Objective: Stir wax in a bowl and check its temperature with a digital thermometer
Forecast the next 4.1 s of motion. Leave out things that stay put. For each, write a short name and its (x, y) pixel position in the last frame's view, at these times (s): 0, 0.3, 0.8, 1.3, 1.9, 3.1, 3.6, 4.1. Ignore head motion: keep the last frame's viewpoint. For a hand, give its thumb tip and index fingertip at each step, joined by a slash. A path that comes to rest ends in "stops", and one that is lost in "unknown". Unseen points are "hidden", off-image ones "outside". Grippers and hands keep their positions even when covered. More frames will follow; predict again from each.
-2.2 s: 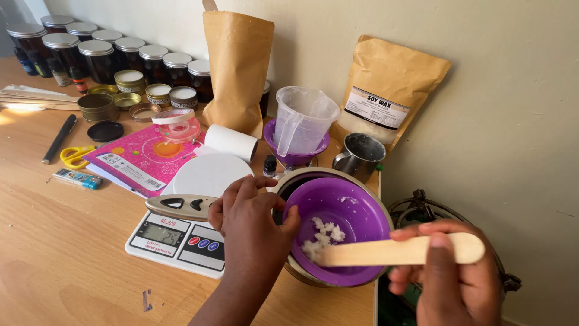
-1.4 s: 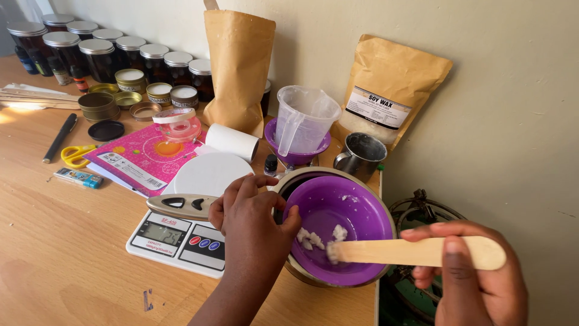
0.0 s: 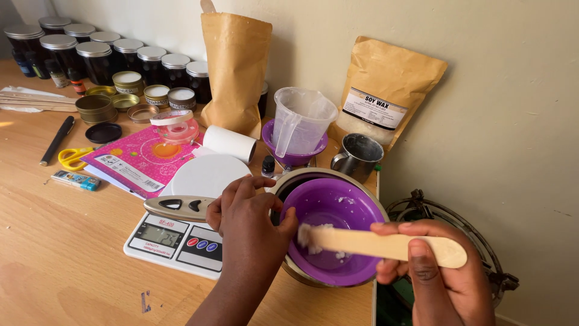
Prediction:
wooden stirring stick: (386, 245) (419, 248) (411, 246) (409, 250) (400, 242) (382, 245) (397, 237) (406, 248)
right hand: (416, 248)/(405, 235) (441, 239)/(423, 240) (441, 235)/(414, 239) (437, 240)/(413, 244) (424, 240)/(405, 234) (398, 251)/(381, 239) (428, 237)/(408, 229) (436, 242)/(416, 242)

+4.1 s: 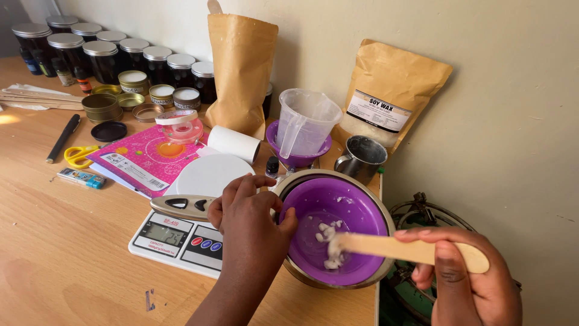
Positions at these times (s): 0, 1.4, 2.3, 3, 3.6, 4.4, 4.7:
wooden stirring stick: (412, 250) (370, 239) (412, 249) (419, 239) (402, 255) (391, 244) (393, 235)
right hand: (442, 244)/(421, 244) (385, 254)/(368, 237) (450, 238)/(429, 239) (450, 242)/(427, 236) (435, 243)/(418, 242) (422, 248)/(403, 240) (421, 240)/(404, 229)

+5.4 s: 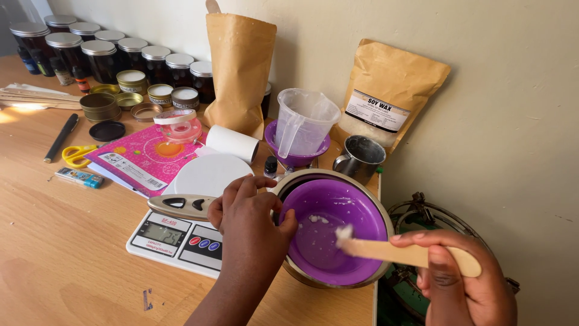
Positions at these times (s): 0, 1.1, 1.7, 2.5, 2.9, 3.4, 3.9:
wooden stirring stick: (410, 254) (397, 259) (373, 249) (388, 235) (421, 248) (389, 242) (402, 241)
right hand: (436, 247)/(416, 249) (440, 262)/(416, 256) (403, 252)/(386, 238) (422, 241)/(406, 230) (459, 245)/(442, 243) (411, 248)/(392, 240) (424, 241)/(402, 231)

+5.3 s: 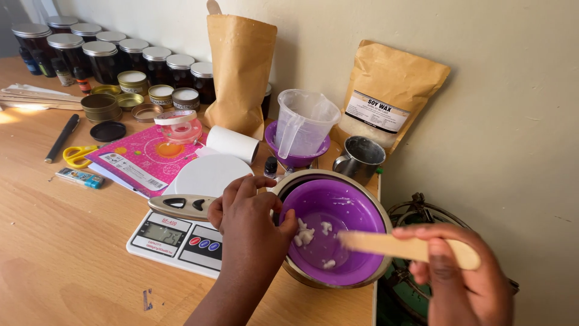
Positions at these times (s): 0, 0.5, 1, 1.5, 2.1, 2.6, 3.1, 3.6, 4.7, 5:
wooden stirring stick: (409, 248) (406, 258) (390, 245) (397, 241) (392, 240) (370, 245) (371, 235) (411, 251) (408, 250) (407, 236)
right hand: (431, 246)/(415, 241) (435, 251)/(412, 253) (403, 275)/(392, 243) (420, 242)/(401, 238) (416, 245)/(397, 237) (393, 255)/(376, 243) (392, 247)/(374, 235) (439, 250)/(416, 250) (443, 239)/(423, 238) (458, 221)/(443, 220)

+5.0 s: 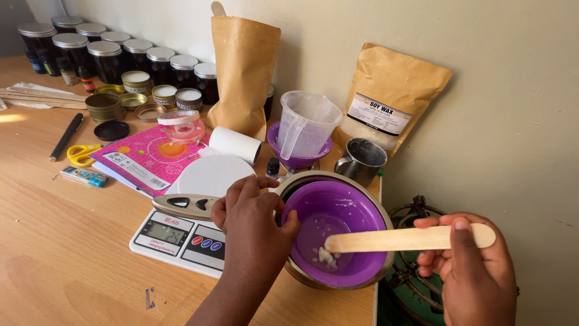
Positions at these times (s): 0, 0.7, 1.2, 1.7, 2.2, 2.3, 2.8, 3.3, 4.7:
wooden stirring stick: (410, 239) (479, 252) (468, 230) (453, 249) (488, 243) (476, 228) (419, 239) (448, 243) (465, 260)
right hand: (461, 224)/(446, 223) (551, 239)/(534, 241) (538, 229)/(506, 225) (505, 234)/(498, 231) outside/(578, 235) (578, 233)/(551, 224) (477, 221)/(463, 223) (510, 230)/(494, 229) (500, 242)/(499, 247)

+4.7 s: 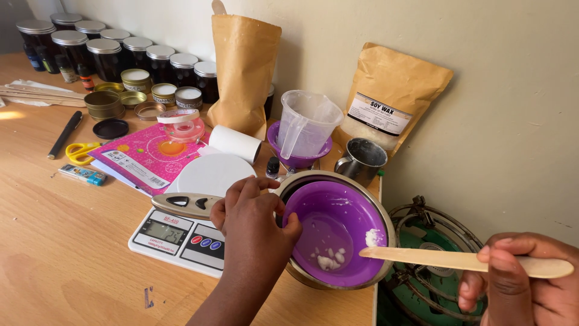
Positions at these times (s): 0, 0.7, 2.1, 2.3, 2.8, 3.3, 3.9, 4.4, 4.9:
wooden stirring stick: (466, 261) (473, 258) (384, 242) (425, 258) (430, 249) (427, 248) (387, 236) (386, 256) (424, 256)
right hand: (502, 243)/(500, 248) (527, 244)/(515, 234) (418, 251)/(410, 241) (463, 251)/(453, 241) (465, 240)/(460, 241) (457, 242)/(452, 242) (414, 252)/(407, 243) (424, 257)/(412, 250) (469, 253)/(458, 247)

